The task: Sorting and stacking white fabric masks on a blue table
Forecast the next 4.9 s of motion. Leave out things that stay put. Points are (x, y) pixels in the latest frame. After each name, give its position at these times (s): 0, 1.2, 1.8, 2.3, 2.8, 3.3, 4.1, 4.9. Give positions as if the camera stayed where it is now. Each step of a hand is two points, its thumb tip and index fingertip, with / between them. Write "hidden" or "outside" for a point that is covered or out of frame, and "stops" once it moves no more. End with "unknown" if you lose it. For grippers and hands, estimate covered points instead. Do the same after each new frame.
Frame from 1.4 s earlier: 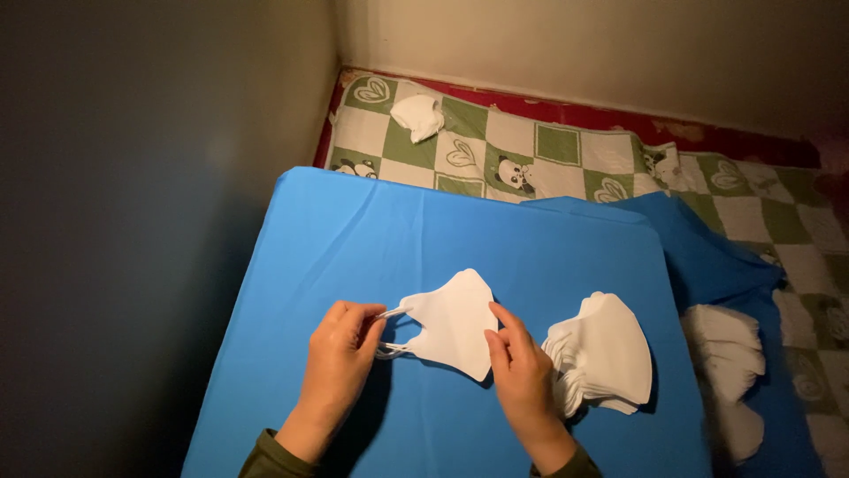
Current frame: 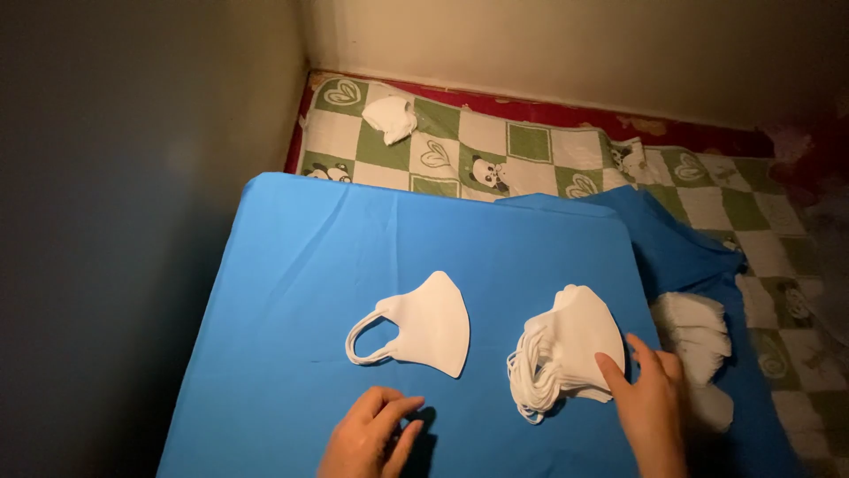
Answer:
white fabric mask: (585, 337) (503, 359) (433, 323) (430, 325) (429, 325) (431, 325) (431, 325) hidden
white fabric mask: hidden (587, 340) (587, 340) (587, 340) (587, 340) (587, 340) (579, 346) (441, 328)
left hand: (415, 429)/(418, 409) (438, 387)/(421, 325) (367, 323)/(367, 310) (366, 331)/(368, 315) (370, 331)/(361, 307) (432, 435)/(437, 415) (434, 424)/(441, 410) (374, 319)/(377, 308)
right hand: (601, 360)/(632, 340) (545, 392)/(543, 361) (467, 346)/(472, 305) (460, 349)/(459, 319) (466, 356)/(466, 323) (600, 362)/(629, 341) (623, 376)/(631, 366) (480, 349)/(488, 308)

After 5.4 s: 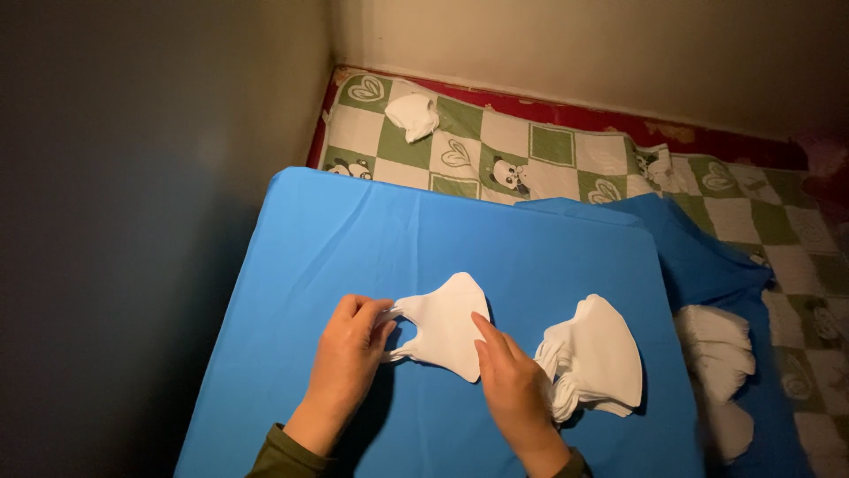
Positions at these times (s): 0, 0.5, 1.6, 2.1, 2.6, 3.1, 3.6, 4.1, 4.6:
white fabric mask: (605, 351) (605, 351) (603, 348) (591, 363) (481, 343) (449, 329) (451, 331) (459, 324) (459, 324)
left hand: (390, 327)/(390, 307) (384, 320)/(385, 312) (449, 451)/(456, 435) (457, 428)/(458, 395) (398, 329)/(405, 314) (391, 322)/(392, 306) (386, 320)/(389, 310) (397, 324)/(386, 302) (400, 324)/(386, 303)
right hand: (478, 349)/(477, 314) (484, 355)/(469, 324) (614, 368)/(641, 352) (627, 399)/(638, 380) (514, 376)/(525, 323) (479, 357)/(481, 316) (480, 359)/(472, 327) (587, 359)/(601, 333) (614, 368)/(637, 350)

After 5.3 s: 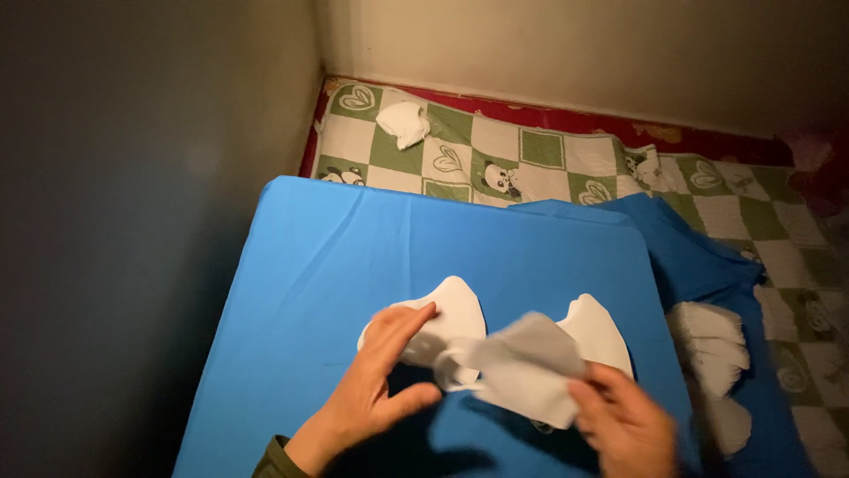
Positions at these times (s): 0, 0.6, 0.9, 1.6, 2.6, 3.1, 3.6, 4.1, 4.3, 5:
white fabric mask: (525, 369) (451, 331) (444, 330) (441, 331) (440, 334) (440, 334) (440, 334) hidden hidden hidden
white fabric mask: (597, 336) (597, 336) (597, 336) (597, 336) (592, 354) (595, 364) (472, 348) (439, 330) stops
left hand: (441, 393)/(436, 310) (391, 322)/(392, 308) (386, 326)/(390, 308) (378, 331)/(382, 316) (398, 312)/(379, 308) (393, 314)/(377, 305) (418, 365)/(419, 310) (382, 336)/(385, 316) (382, 341)/(386, 319) (378, 335)/(382, 320)
right hand: (575, 395)/(579, 367) (486, 351)/(494, 310) (478, 349)/(481, 314) (477, 354)/(468, 324) (596, 366)/(624, 341) (615, 389)/(625, 384) (505, 380)/(512, 340) (475, 367)/(481, 321) (473, 365)/(474, 327) (473, 368)/(469, 333)

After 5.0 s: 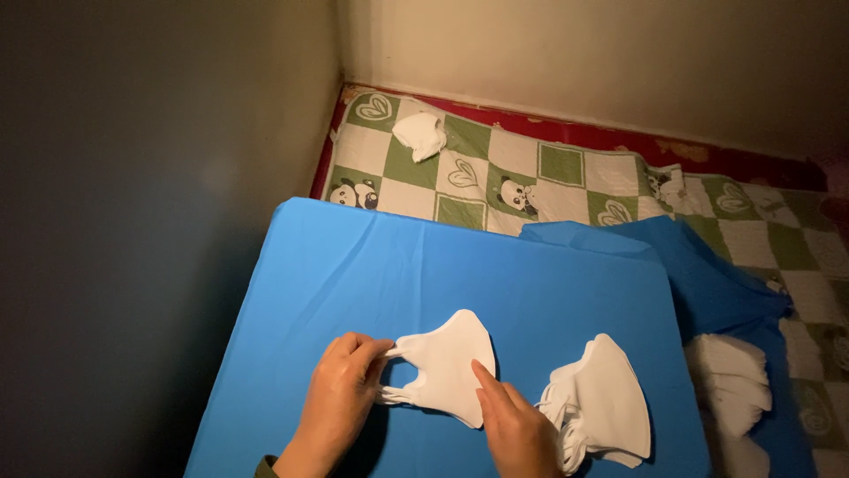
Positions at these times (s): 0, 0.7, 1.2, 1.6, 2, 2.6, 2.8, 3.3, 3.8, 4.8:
white fabric mask: (613, 397) (613, 397) (609, 388) (601, 401) (533, 432) (455, 371) (453, 370) (454, 374) (466, 372) (466, 372)
left hand: (385, 365)/(390, 348) (371, 342)/(379, 333) (461, 470)/outside outside (480, 476)/(463, 393) (388, 353)/(388, 343) (393, 360)/(392, 340) (387, 355)/(391, 340) (396, 381)/(381, 340) outside
right hand: (481, 401)/(479, 364) (616, 420)/(643, 395) (612, 415)/(645, 392) (626, 435)/(635, 421) (577, 458)/(581, 425) (487, 384)/(492, 347) (485, 385)/(487, 349) (484, 386)/(479, 356) (532, 402)/(536, 366) (614, 420)/(633, 401)

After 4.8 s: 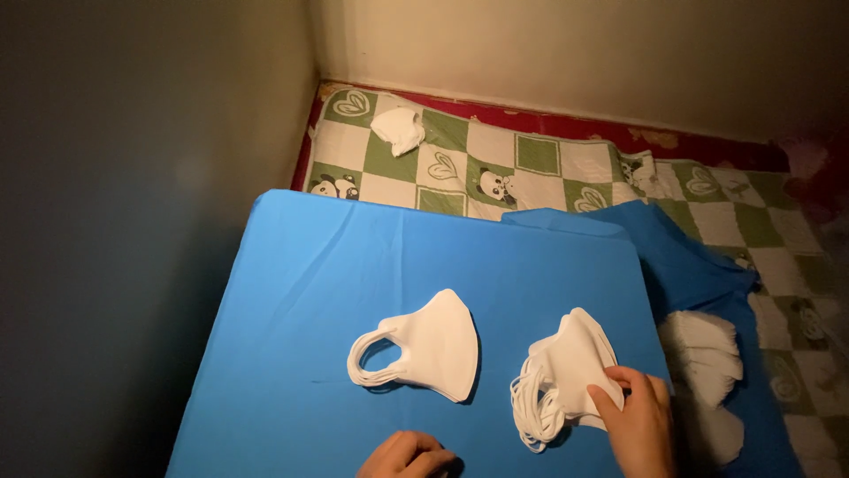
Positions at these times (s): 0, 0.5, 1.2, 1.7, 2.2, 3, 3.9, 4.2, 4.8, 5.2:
white fabric mask: (581, 366) (586, 371) (468, 359) (428, 342) stops
left hand: (449, 472)/(451, 466) (449, 461)/(450, 451) (386, 358)/(395, 337) (371, 339)/(373, 326) (371, 351)/(373, 328) (381, 367)/(366, 325) (457, 448)/(453, 453) stops
right hand: (594, 394)/(612, 376) (604, 412)/(606, 373) (507, 398)/(509, 360) (469, 371)/(470, 333) (464, 374)/(462, 340) (519, 382)/(525, 347) (595, 391)/(623, 368) (596, 390)/(621, 367) (595, 389)/(616, 370) (594, 397)/(615, 378)

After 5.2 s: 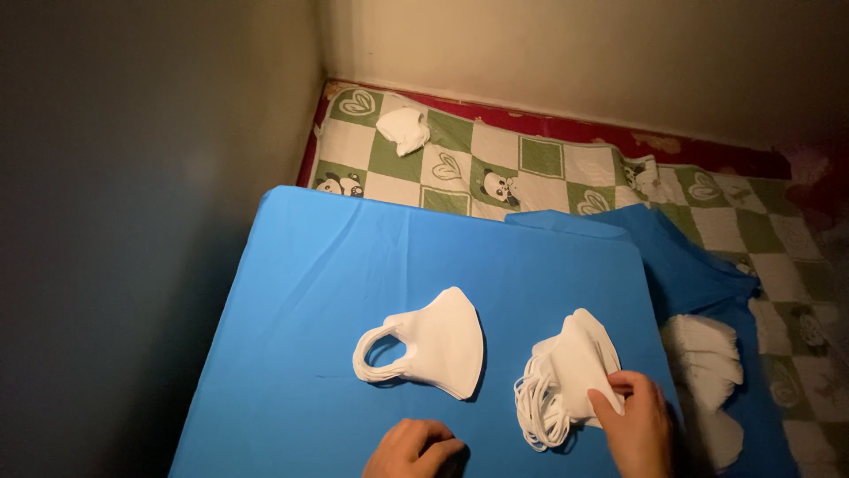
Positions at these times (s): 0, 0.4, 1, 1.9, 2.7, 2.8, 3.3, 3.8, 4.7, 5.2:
white fabric mask: (580, 370) (592, 372) (490, 367) (439, 339) stops
white fabric mask: hidden hidden (588, 366) (588, 366) (588, 366) (588, 366) (588, 366) (588, 369) (586, 404) (501, 387)
left hand: (459, 443)/(456, 452) (454, 454)/(460, 443) (407, 368)/(416, 340) (379, 342)/(380, 320) (380, 344)/(378, 319) (383, 351)/(372, 313) (439, 457)/(447, 444) (456, 469)/(460, 462) (467, 447)/(465, 396) (410, 368)/(423, 350)
right hand: (595, 400)/(616, 381) (617, 406)/(615, 380) (533, 417)/(525, 379) (471, 376)/(470, 341) (470, 381)/(468, 343) (476, 386)/(479, 344) (602, 395)/(628, 369) (593, 398)/(619, 375) (623, 444)/(621, 422) (541, 417)/(543, 389)

